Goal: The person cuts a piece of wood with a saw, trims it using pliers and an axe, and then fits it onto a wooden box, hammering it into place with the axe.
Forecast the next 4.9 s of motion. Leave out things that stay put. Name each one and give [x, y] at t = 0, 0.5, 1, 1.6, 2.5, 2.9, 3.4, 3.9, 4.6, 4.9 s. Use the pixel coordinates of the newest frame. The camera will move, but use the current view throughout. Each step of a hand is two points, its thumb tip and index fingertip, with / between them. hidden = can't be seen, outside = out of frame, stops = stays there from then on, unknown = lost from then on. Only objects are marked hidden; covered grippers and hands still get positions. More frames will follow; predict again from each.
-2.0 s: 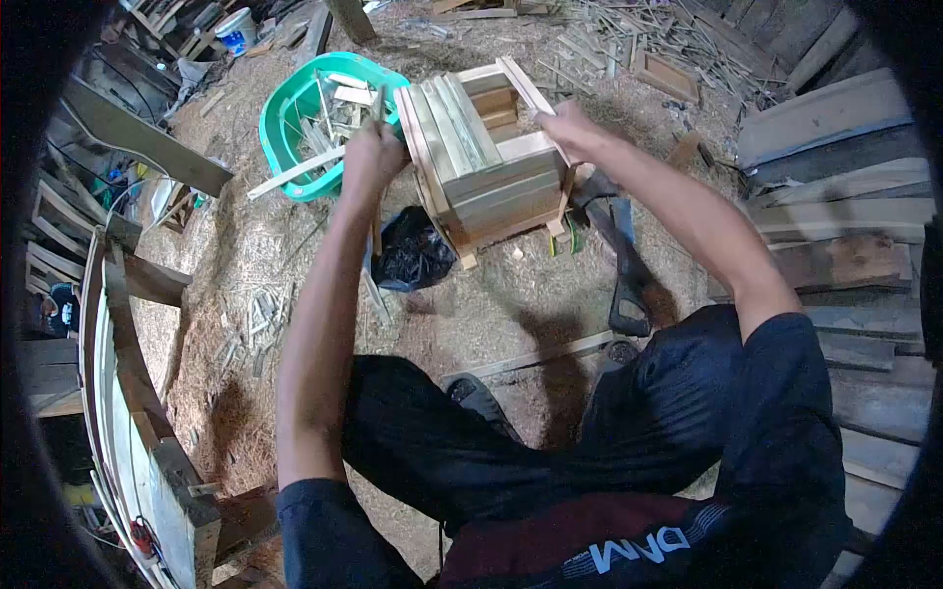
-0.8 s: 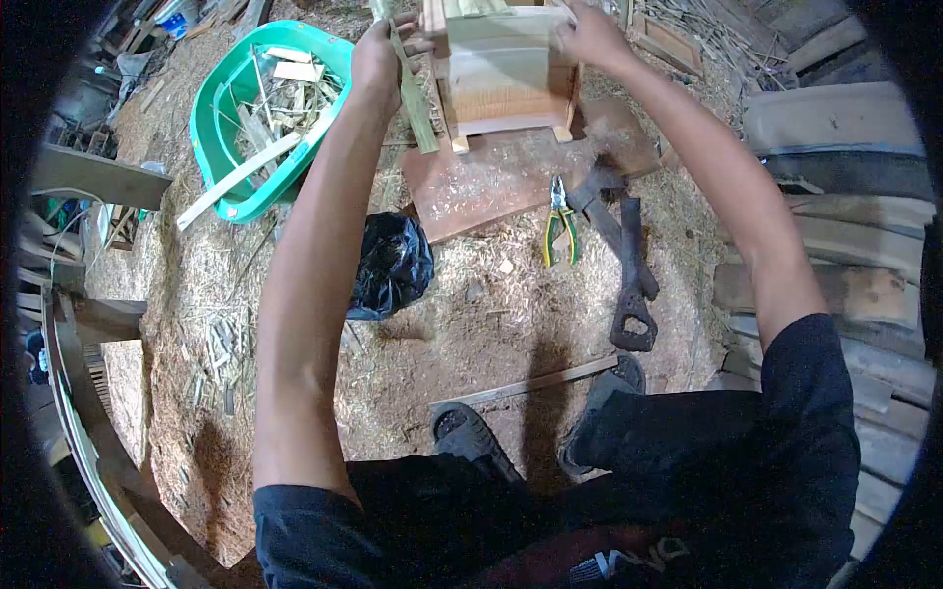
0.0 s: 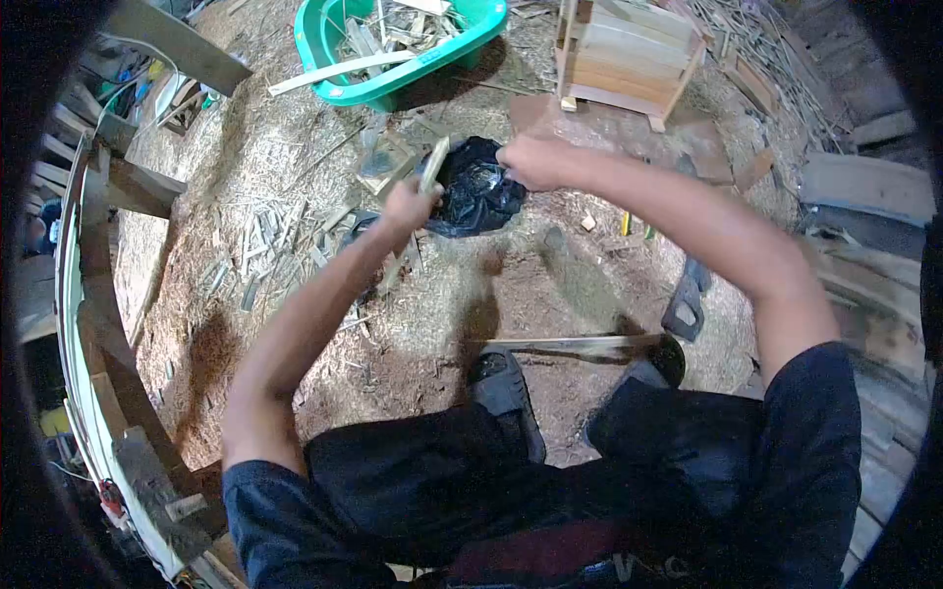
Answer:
short pointed wooden slat: [414, 206] [455, 251] [502, 225] [508, 170] [526, 183] [489, 170] [520, 158] [456, 159] [458, 199] [433, 202]
long wooden strip with black marks: [567, 343] [560, 339] [593, 236] [582, 125] [601, 95] [532, 112] [484, 111] [482, 131] [487, 127] [471, 133]
left hand: [442, 184]/[437, 191] [482, 250]/[481, 244] [519, 243]/[512, 229] [540, 171]/[540, 190] [567, 175]/[570, 172] [520, 139]/[520, 145] [522, 127]/[527, 126] [475, 138]/[475, 149] [486, 193]/[475, 202] [456, 194]/[448, 203]
right hand: [515, 174]/[518, 172] [577, 344]/[581, 332] [602, 225]/[605, 242] [643, 100]/[642, 105] [622, 88]/[610, 92] [556, 116]/[552, 120] [550, 197]/[552, 198] [506, 194]/[511, 194] [519, 200]/[514, 198] [531, 216]/[527, 216]

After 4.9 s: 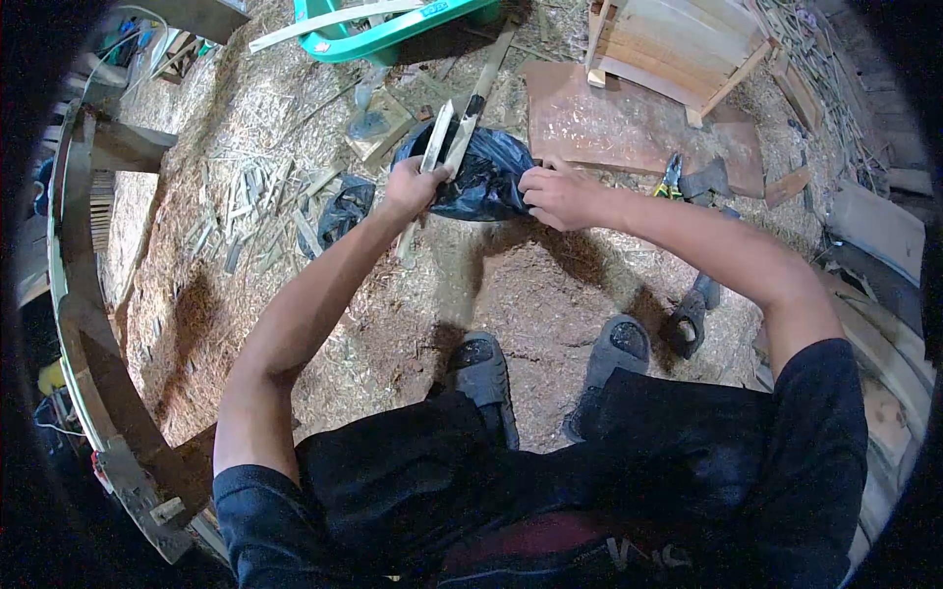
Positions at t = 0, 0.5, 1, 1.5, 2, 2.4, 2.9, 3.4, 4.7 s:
short pointed wooden slat: [424, 177] [415, 173] [416, 180] [402, 162] [446, 157] [438, 160] [436, 158] [447, 125] [571, 113]
long wooden strip with black marks: [477, 100] [475, 99] [478, 101] [476, 84] [486, 83] stops
black plastic bag: [471, 172] [456, 168] [455, 168] [454, 160] [463, 165] [462, 167] [470, 163] stops
left hand: [452, 170]/[442, 178] [440, 164]/[420, 168] [440, 169]/[424, 177] [421, 146]/[411, 152] [468, 156]/[462, 144] [462, 155]/[456, 144] [456, 157]/[458, 148] [478, 116]/[473, 114] [570, 100]/[578, 101]
right hand: [535, 206]/[530, 205] [493, 180]/[476, 176] [484, 182]/[467, 164] [497, 166]/[479, 155] [499, 160]/[479, 140] [492, 144]/[484, 138] [489, 137]/[493, 136] [488, 115]/[497, 129] [658, 134]/[657, 127]

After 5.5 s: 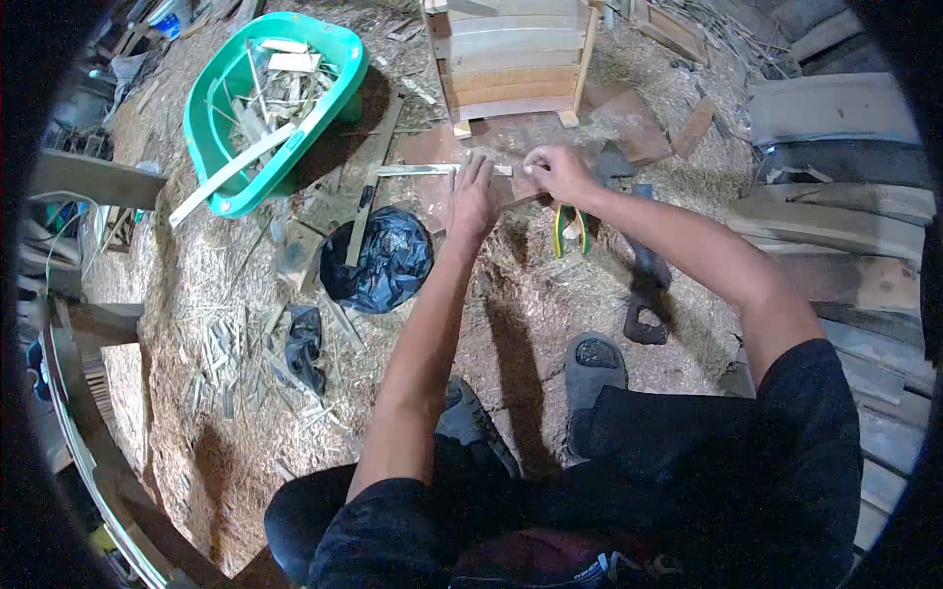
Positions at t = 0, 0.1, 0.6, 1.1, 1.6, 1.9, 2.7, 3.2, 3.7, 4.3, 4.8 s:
short pointed wooden slat: [445, 171] [443, 171] [433, 197] stops
axe with dark handle: [628, 206] [628, 206] [628, 206] [628, 206] [628, 206] [628, 206] [624, 206] [634, 197] [630, 168] [561, 189] [556, 188]
right hand: [526, 170]/[527, 168] [517, 164]/[518, 164] [506, 165]/[506, 162] [497, 165]/[496, 162] [498, 166]/[498, 162] [500, 165]/[498, 161] [608, 215]/[620, 200] [611, 199]/[620, 181] [594, 152]/[618, 136] [533, 187]/[552, 164] [530, 189]/[548, 163]

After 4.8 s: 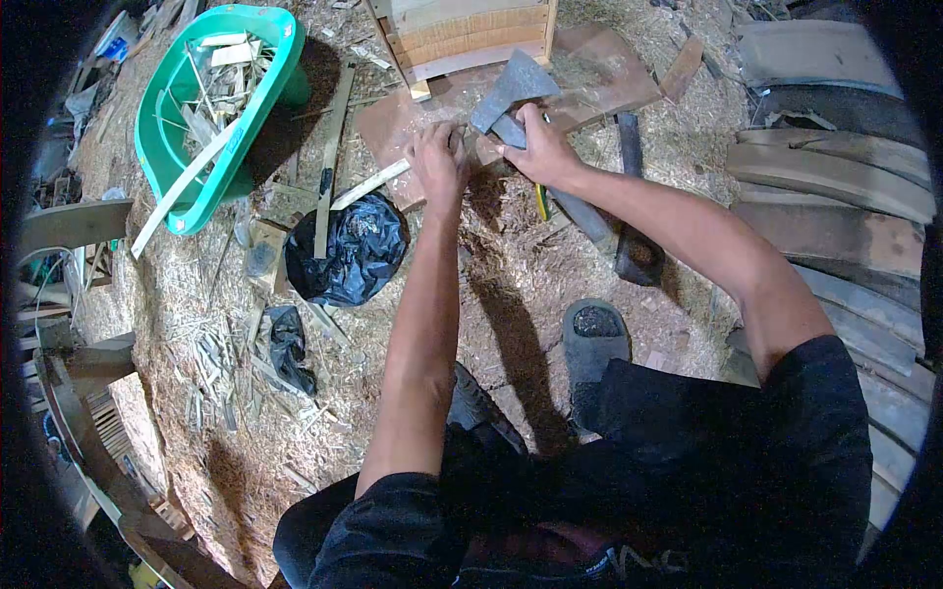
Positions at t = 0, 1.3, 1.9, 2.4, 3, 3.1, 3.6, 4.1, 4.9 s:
axe with dark handle: [530, 147] [523, 147] [527, 133] [515, 137] [512, 138] [512, 135] [511, 132] [512, 134] [519, 131]
right hand: [504, 148]/[522, 117] [501, 147]/[519, 119] [502, 135]/[513, 108] [505, 138]/[495, 113] [501, 141]/[497, 117] [502, 140]/[497, 115] [507, 138]/[496, 111] [507, 139]/[495, 112] [504, 128]/[503, 106]

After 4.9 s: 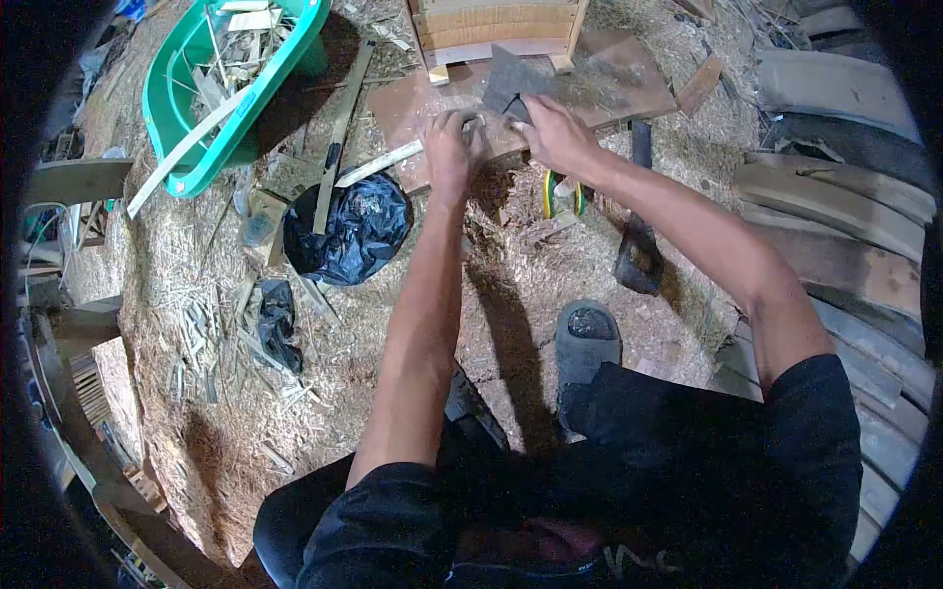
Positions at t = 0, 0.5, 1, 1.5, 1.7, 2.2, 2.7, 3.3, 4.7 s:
short pointed wooden slat: [408, 150] [412, 150] [412, 150] [410, 151] [410, 151] [410, 152] [411, 152] [413, 152] [482, 139]
axe with dark handle: [536, 125] [538, 132] [529, 127] [522, 129] [524, 129] [527, 130] [529, 129] [547, 138] [568, 144]
left hand: [478, 128]/[474, 118] [473, 139]/[476, 121] [485, 139]/[479, 126] [485, 140]/[478, 126] [484, 139]/[480, 123] [485, 141]/[479, 123] [485, 141]/[478, 122] [476, 132]/[469, 117] [502, 114]/[498, 112]
right hand: [521, 121]/[523, 99] [517, 136]/[518, 108] [513, 130]/[513, 103] [511, 135]/[511, 112] [512, 133]/[511, 109] [515, 130]/[508, 110] [512, 126]/[512, 104] [519, 124]/[533, 108] [518, 91]/[527, 91]

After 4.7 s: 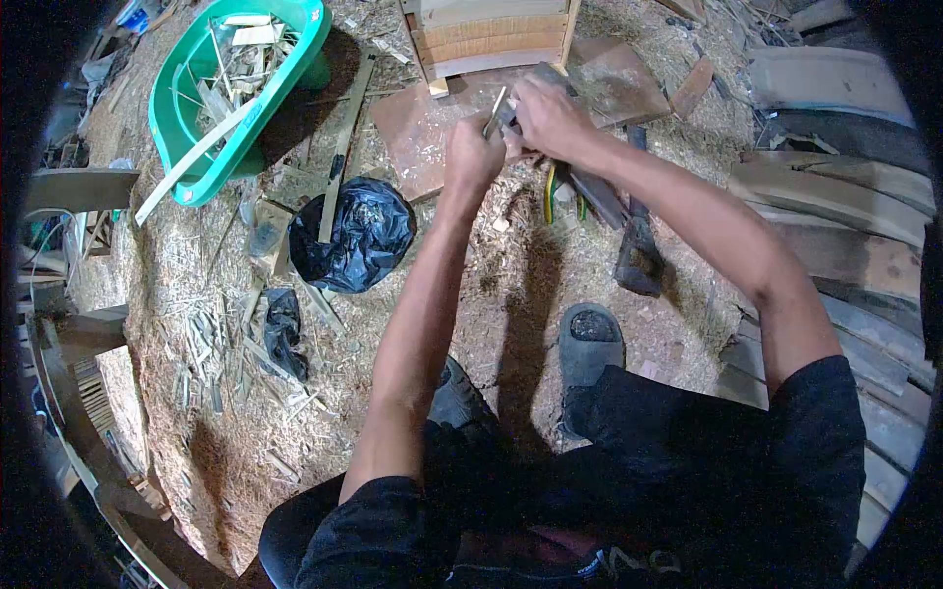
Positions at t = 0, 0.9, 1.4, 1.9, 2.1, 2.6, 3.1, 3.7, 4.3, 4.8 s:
short pointed wooden slat: [480, 147] [482, 209] [476, 201] [390, 138] [341, 153] [335, 192] [356, 194] [355, 204] [379, 251] [320, 260]
axe with dark handle: [560, 144] [599, 115] stops
yellow-green pliers: [563, 188] [563, 188] [563, 191] [555, 115] [535, 47] [500, 115] [497, 131] [490, 164] [539, 209] hidden
left hand: [499, 122]/[495, 120] [500, 158]/[499, 137] [495, 151]/[495, 129] [438, 63]/[449, 41] [411, 58]/[433, 39] [411, 108]/[443, 66] [415, 143]/[426, 103] [424, 144]/[449, 102] [415, 191]/[425, 204] [349, 239]/[336, 226]
right hand: [514, 100]/[523, 99] [583, 162]/[580, 143] [565, 193]/[575, 192] [531, 143]/[534, 148] [504, 93]/[487, 81] [475, 138]/[427, 155] [469, 168]/[477, 160] [492, 150]/[492, 204] [545, 221]/[567, 207] [389, 224]/[389, 213]

